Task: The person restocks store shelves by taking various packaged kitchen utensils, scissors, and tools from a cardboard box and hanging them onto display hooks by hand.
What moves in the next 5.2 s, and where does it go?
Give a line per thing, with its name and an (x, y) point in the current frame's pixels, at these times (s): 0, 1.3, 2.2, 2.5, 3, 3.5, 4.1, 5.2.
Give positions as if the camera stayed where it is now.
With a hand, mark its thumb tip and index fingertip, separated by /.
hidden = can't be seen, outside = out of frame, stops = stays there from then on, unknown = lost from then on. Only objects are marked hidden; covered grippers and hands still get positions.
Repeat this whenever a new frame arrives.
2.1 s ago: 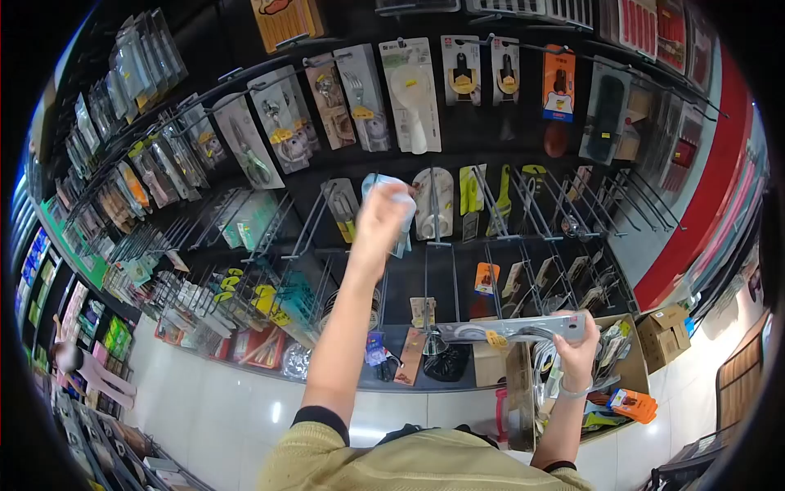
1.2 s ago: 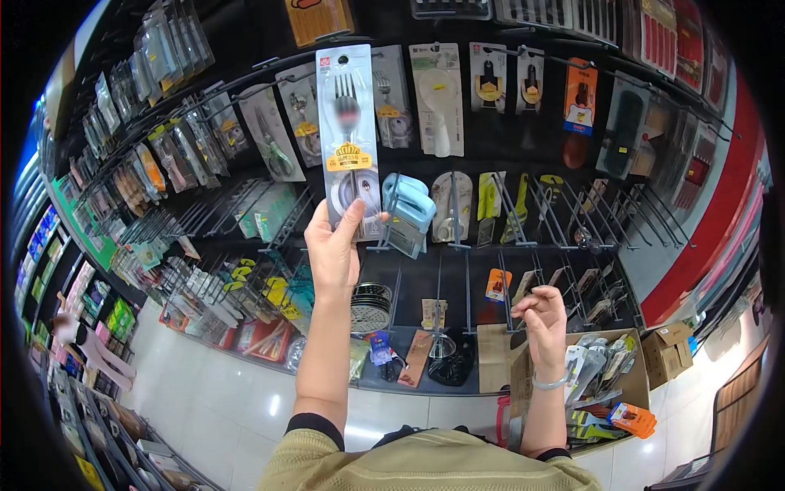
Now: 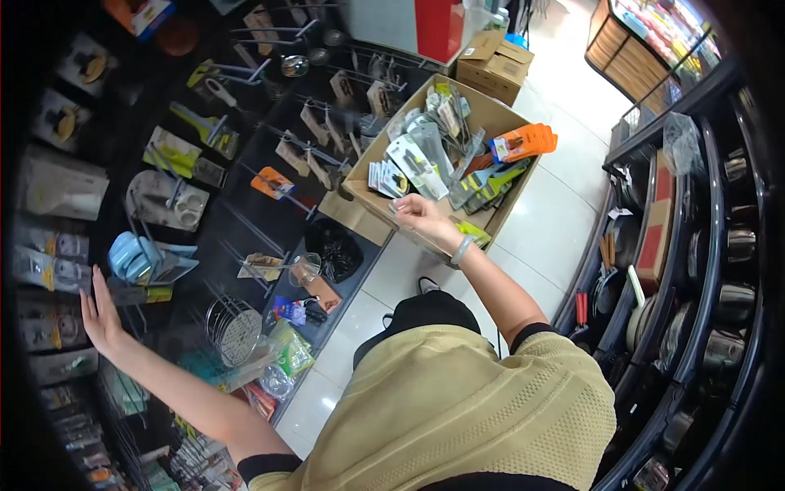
packaged steel fork: hidden (465, 162) (186, 226) (56, 364) (45, 364) (44, 290) (55, 275) (55, 275)
left hand: (86, 293)/(92, 274) (338, 270)/(339, 263) (241, 316)/(233, 310) (120, 385)/(121, 385) (94, 401)/(93, 393) (79, 320)/(80, 314) (118, 323)/(110, 306) (288, 283)/(283, 276)
right hand: (399, 217)/(397, 208) (468, 154)/(463, 157) (309, 237)/(256, 231) (295, 345)/(277, 353) (306, 320)/(288, 328) (333, 264)/(316, 267) (431, 190)/(434, 182) (424, 200)/(422, 196)

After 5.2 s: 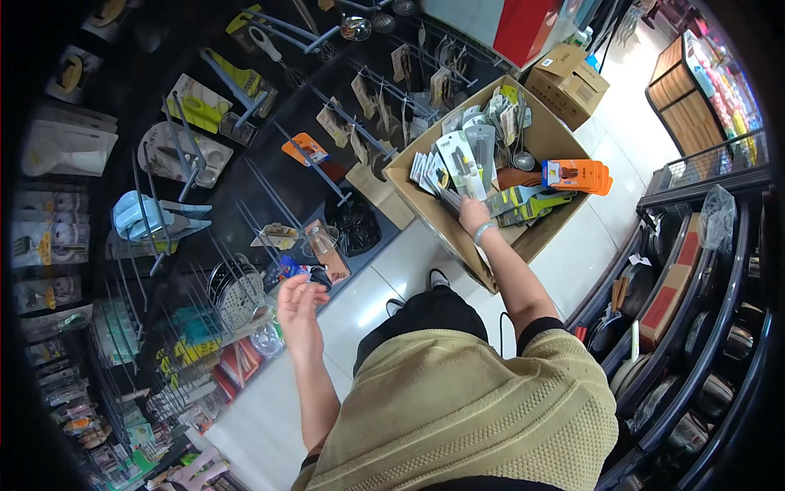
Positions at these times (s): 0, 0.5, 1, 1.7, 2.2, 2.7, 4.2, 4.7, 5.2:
packaged white scissors: hidden hidden hidden (258, 408) (210, 438) (182, 447) (190, 351) (191, 303) (169, 207)
packaged white scissors: hidden (485, 187) (368, 249) (291, 300) (255, 325) (275, 341) (354, 265) (376, 240) (382, 224)
left hand: (311, 287)/(306, 277) (419, 279)/(405, 251) (354, 290)/(347, 272) (284, 365)/(279, 353) (238, 395)/(235, 389) (203, 407)/(202, 401) (197, 293)/(208, 290) (204, 274)/(210, 269) (177, 200)/(181, 197)
right hand: (466, 209)/(464, 203) (521, 190)/(526, 182) (432, 224)/(414, 226) (283, 331)/(286, 337) (256, 354)/(254, 349) (266, 354)/(265, 349) (359, 269)/(353, 262) (384, 235)/(375, 233) (392, 222)/(382, 219)

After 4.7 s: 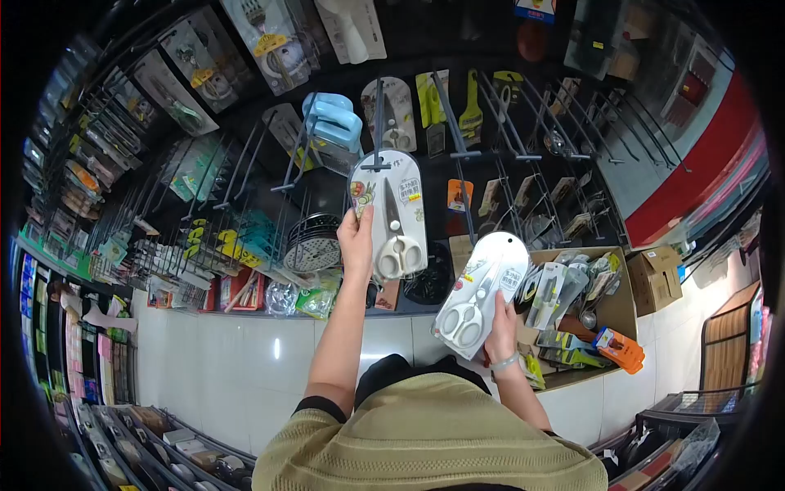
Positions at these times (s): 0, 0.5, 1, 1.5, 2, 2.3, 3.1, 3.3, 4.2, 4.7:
packaged white scissors: (390, 216) (395, 144) (381, 122) (393, 114) (393, 114) (393, 114) hidden hidden hidden hidden
packaged white scissors: (482, 295) (492, 288) (464, 255) (398, 232) (393, 212) (394, 168) (392, 147) stops
left hand: (369, 208)/(374, 210) (380, 143)/(382, 144) (393, 169)/(388, 168) (378, 207)/(378, 207) (369, 180)/(371, 179) (367, 146)/(369, 151) (402, 213)/(390, 207) (415, 246)/(410, 241) (441, 281)/(440, 280) (473, 293)/(473, 290)
right hand: (502, 293)/(493, 288) (511, 289)/(503, 283) (480, 258)/(472, 254) (436, 248)/(442, 231) (457, 271)/(454, 262) (475, 279)/(473, 271) (586, 348)/(586, 354) (625, 360)/(625, 381) (624, 346)/(629, 353) (652, 331)/(655, 331)

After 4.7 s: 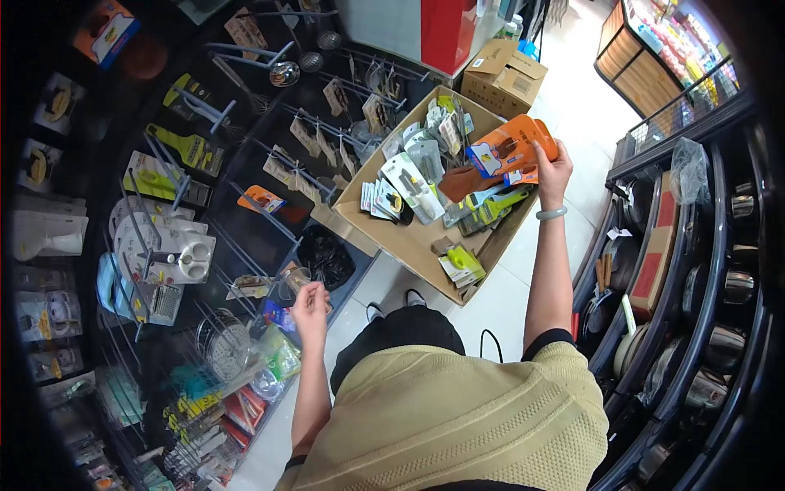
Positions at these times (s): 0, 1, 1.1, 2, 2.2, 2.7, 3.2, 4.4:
wooden spatula with orange card: (493, 156) (287, 269) (282, 285) (276, 305) (288, 287) (284, 269) (278, 259) (247, 224)
wooden spatula with orange card: (505, 152) (316, 236) (309, 253) (351, 229) (365, 227) (379, 241) (379, 241) (324, 275)
wooden spatula with orange card: hidden (336, 212) (325, 232) (369, 216) (383, 217) (396, 234) (396, 235) hidden
left hand: (321, 288)/(321, 284) (337, 303)/(327, 289) (296, 296)/(290, 286) (295, 293)/(293, 288) (305, 275)/(303, 278) (299, 255)/(297, 257) (292, 248)/(295, 255) (315, 270)/(305, 271)
right hand: (536, 142)/(539, 137) (322, 282)/(318, 275) (323, 295)/(320, 286) (357, 242)/(361, 255) (371, 244)/(373, 247) (383, 258)/(385, 255) (386, 263)/(385, 256) (348, 290)/(347, 283)

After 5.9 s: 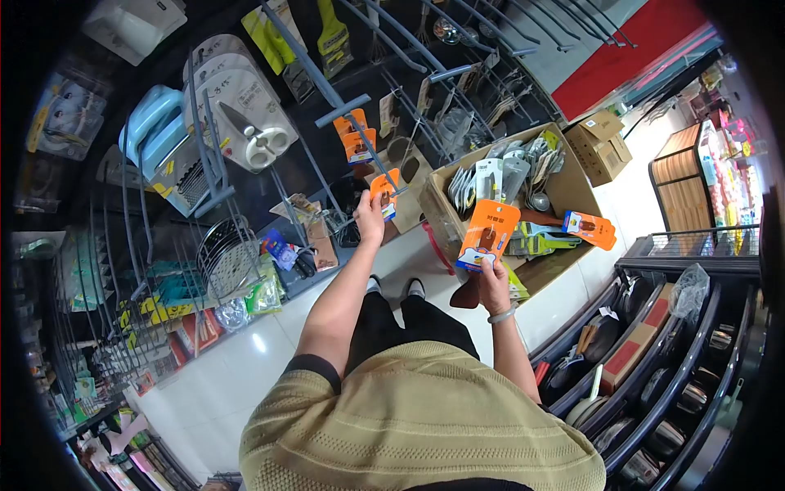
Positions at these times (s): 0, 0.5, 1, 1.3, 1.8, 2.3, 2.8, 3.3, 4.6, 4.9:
wooden spatula with orange card: (384, 198) (362, 150) (365, 150) (365, 150) (365, 150) (365, 150) (365, 150) (365, 150) hidden hidden
wooden spatula with orange card: (485, 243) (452, 258) (410, 251) (393, 218) (385, 198) (369, 158) stops
wooden spatula with orange card: (583, 226) (583, 226) (583, 226) (583, 226) (583, 226) (583, 226) (583, 226) (584, 226) (511, 238) (419, 256)
wooden spatula with orange card: hidden hidden hidden hidden hidden hidden hidden hidden (541, 223) (469, 248)
wooden spatula with orange card: hidden hidden hidden hidden hidden hidden hidden hidden (553, 212) (483, 237)
left hand: (377, 193)/(375, 198) (360, 159)/(356, 161) (400, 242)/(403, 241) (387, 210)/(387, 214) (379, 189)/(381, 189) (366, 160)/(369, 159) (384, 236)/(382, 233) (372, 266)/(374, 268) (517, 234)/(509, 215) (415, 251)/(407, 251)
right hand: (483, 260)/(475, 254) (449, 273)/(445, 267) (416, 267)/(411, 260) (429, 259)/(432, 245) (450, 271)/(449, 262) (467, 280)/(465, 270) (584, 255)/(590, 261) (600, 235)/(605, 240) (550, 230)/(566, 228) (493, 244)/(505, 242)

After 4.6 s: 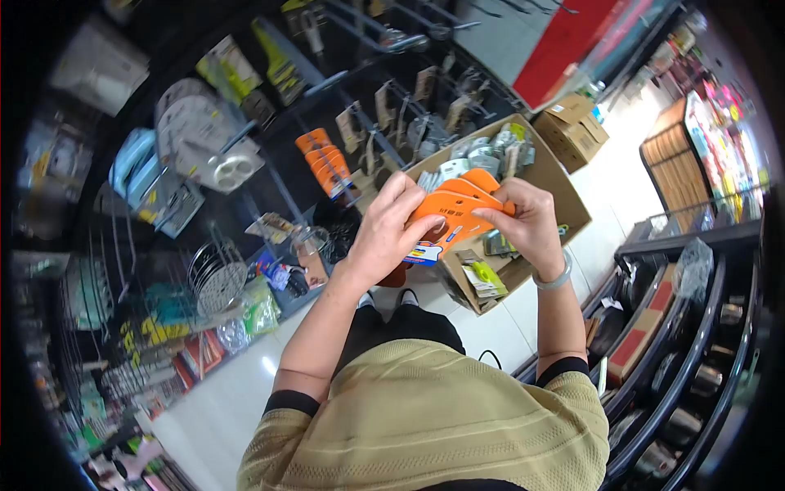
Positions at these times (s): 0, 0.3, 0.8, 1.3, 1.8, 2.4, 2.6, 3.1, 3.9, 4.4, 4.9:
wooden spatula with orange card: (435, 227) (370, 259) (352, 216) (332, 183) (332, 182) (332, 182) (332, 182) hidden hidden hidden hidden
wooden spatula with orange card: (461, 206) (414, 245) (413, 273) (395, 276) (383, 257) (355, 218) (352, 210) (337, 186) (336, 185) (336, 185) hidden
wooden spatula with orange card: (478, 194) (428, 233) (423, 266) (406, 270) (388, 264) (382, 277) (390, 285) (387, 273) (355, 232) (350, 211) (343, 186)
left hand: (437, 221)/(426, 203) (364, 254)/(358, 255) (346, 206)/(340, 209) (331, 184)/(327, 186) (376, 259)/(382, 249) (348, 214)/(348, 213) (346, 204)/(344, 208) (333, 188)/(332, 193) (348, 222)/(347, 219) (345, 203)/(343, 201) (339, 189)/(338, 191)
right hand: (478, 213)/(498, 209) (438, 239)/(451, 235) (431, 277)/(438, 277) (415, 281)/(421, 280) (400, 267)/(404, 263) (400, 281)/(401, 275) (404, 287)/(408, 282) (407, 280)/(412, 276) (382, 241)/(384, 230) (407, 275)/(408, 267) (428, 280)/(429, 272)

